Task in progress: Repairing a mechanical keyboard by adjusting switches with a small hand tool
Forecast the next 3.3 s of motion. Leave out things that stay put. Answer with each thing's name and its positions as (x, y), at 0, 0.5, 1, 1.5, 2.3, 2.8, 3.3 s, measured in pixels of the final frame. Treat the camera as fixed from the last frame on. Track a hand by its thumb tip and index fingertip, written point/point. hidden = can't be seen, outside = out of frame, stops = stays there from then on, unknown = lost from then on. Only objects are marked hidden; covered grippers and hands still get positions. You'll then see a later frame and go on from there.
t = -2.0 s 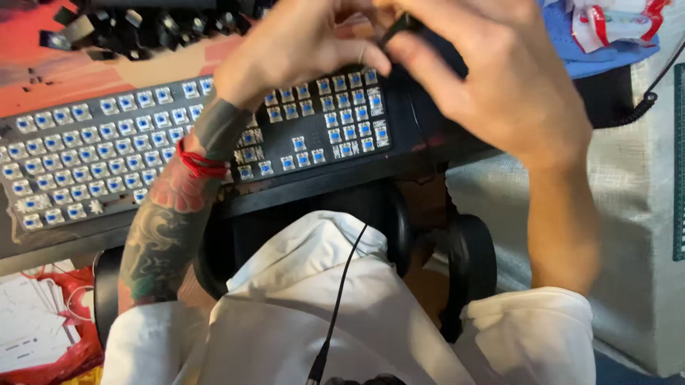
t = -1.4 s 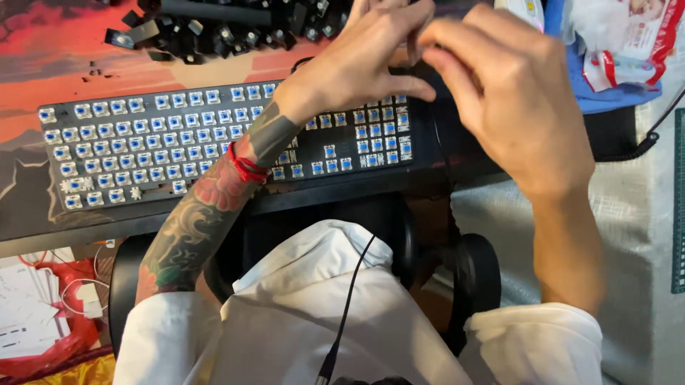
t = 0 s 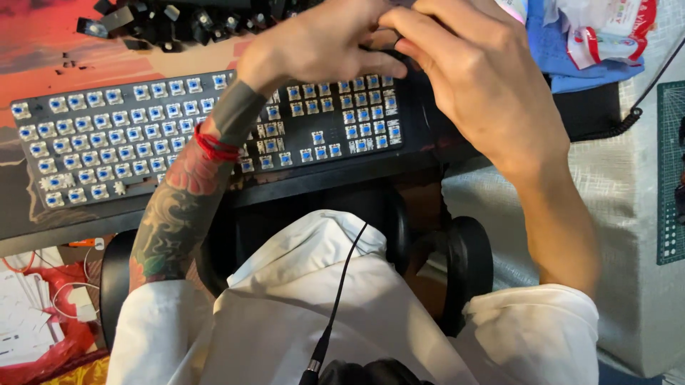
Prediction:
black-handled screwdriver: hidden (409, 24) (420, 41) (440, 16) (411, 42) (415, 40) (418, 42)
left hand: (405, 70)/(393, 50) (409, 74)/(382, 39) (409, 73)/(406, 36) (422, 72)/(394, 40) (418, 77)/(386, 44) (411, 62)/(402, 50) (423, 72)/(396, 44)
right hand: (408, 38)/(393, 25) (402, 21)/(472, 45) (430, 36)/(427, 23) (429, 20)/(462, 33) (419, 6)/(460, 43) (450, 34)/(433, 37) (428, 14)/(459, 32)

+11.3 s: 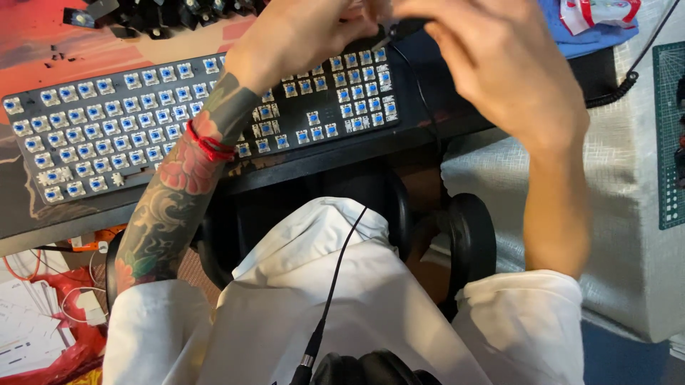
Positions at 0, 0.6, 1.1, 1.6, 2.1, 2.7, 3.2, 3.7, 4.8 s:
black-handled screwdriver: (396, 30) (522, 45) (518, 53) (528, 61) (535, 53) (455, 7) outside outside outside
right hand: (440, 28)/(416, 11) (559, 37)/(587, 11) (558, 53)/(592, 19) (569, 59)/(608, 28) (572, 54)/(609, 22) outside outside outside outside

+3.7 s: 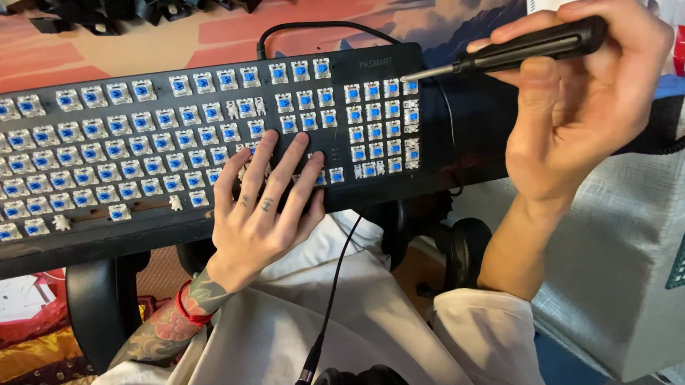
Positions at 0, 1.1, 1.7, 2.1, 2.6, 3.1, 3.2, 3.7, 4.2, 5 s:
black-handled screwdriver: (508, 53) (451, 54) (463, 73) (476, 65) (449, 79) (413, 90) (424, 95) (443, 84) (503, 70) (604, 142)
left hand: (322, 187)/(319, 155) (321, 186)/(320, 153) (318, 184)/(321, 153) (317, 184)/(319, 153) (316, 185)/(319, 154) (316, 183)/(319, 153) (316, 183)/(319, 153) (316, 182)/(320, 153) (330, 186)/(322, 154) (405, 57)/(400, 34)
right hand: (543, 50)/(572, 17) (451, 46)/outside (479, 71)/(498, 3) (506, 44)/(504, 1) (480, 48)/(460, 19) (488, 69)/(413, 18) (483, 86)/(411, 7) (436, 76)/outside (492, 63)/(529, 35) (651, 148)/(673, 145)

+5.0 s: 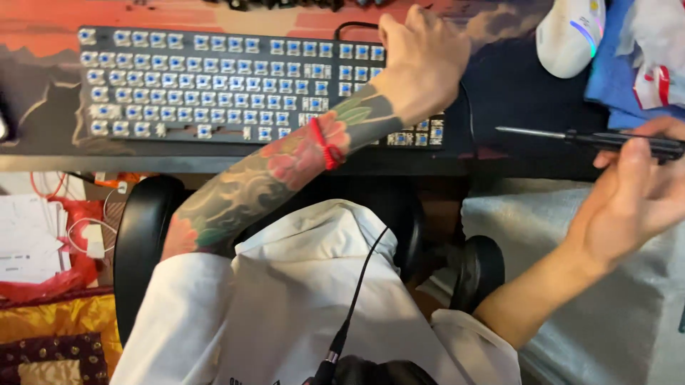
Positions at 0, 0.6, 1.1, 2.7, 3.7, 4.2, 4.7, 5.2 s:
black mechanical keyboard with exposed blue switches: (265, 89) (265, 89) (265, 89) (265, 89) (262, 108) (271, 105) stops
black-handled screwdriver: (599, 140) (597, 147) (596, 150) (543, 158) (484, 164) (474, 168) (471, 168) (488, 167)
right hand: (637, 143)/(656, 144) (641, 152)/(647, 151) (638, 151)/(649, 151) (584, 147)/(597, 128) (474, 154)/(478, 123) (448, 165)/(476, 116) (448, 165)/(468, 119) (472, 158)/(486, 127)

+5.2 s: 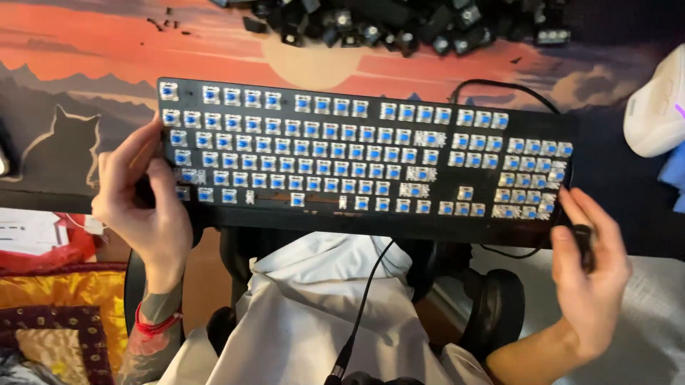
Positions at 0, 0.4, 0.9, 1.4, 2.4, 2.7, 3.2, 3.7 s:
black mechanical keyboard with exposed blue switches: (359, 160) (365, 164) (367, 163) (368, 161) (368, 149) (368, 147) (368, 141) (369, 138)
black-handled screwdriver: (580, 241) (647, 260) (461, 109) (468, 100) (405, 94) (422, 96) (398, 84) (424, 83)
left hand: (150, 162)/(154, 130) (157, 165)/(156, 131) (161, 165)/(158, 130) (163, 162)/(159, 127) (161, 165)/(157, 125) (156, 169)/(150, 132) (146, 164)/(134, 133) (140, 163)/(126, 136)
right hand: (563, 228)/(582, 196) outside/(659, 230) (476, 111)/(475, 94) (481, 98)/(481, 85) (368, 97)/(407, 90) (389, 101)/(399, 88) (389, 95)/(424, 68) (412, 83)/(467, 67)

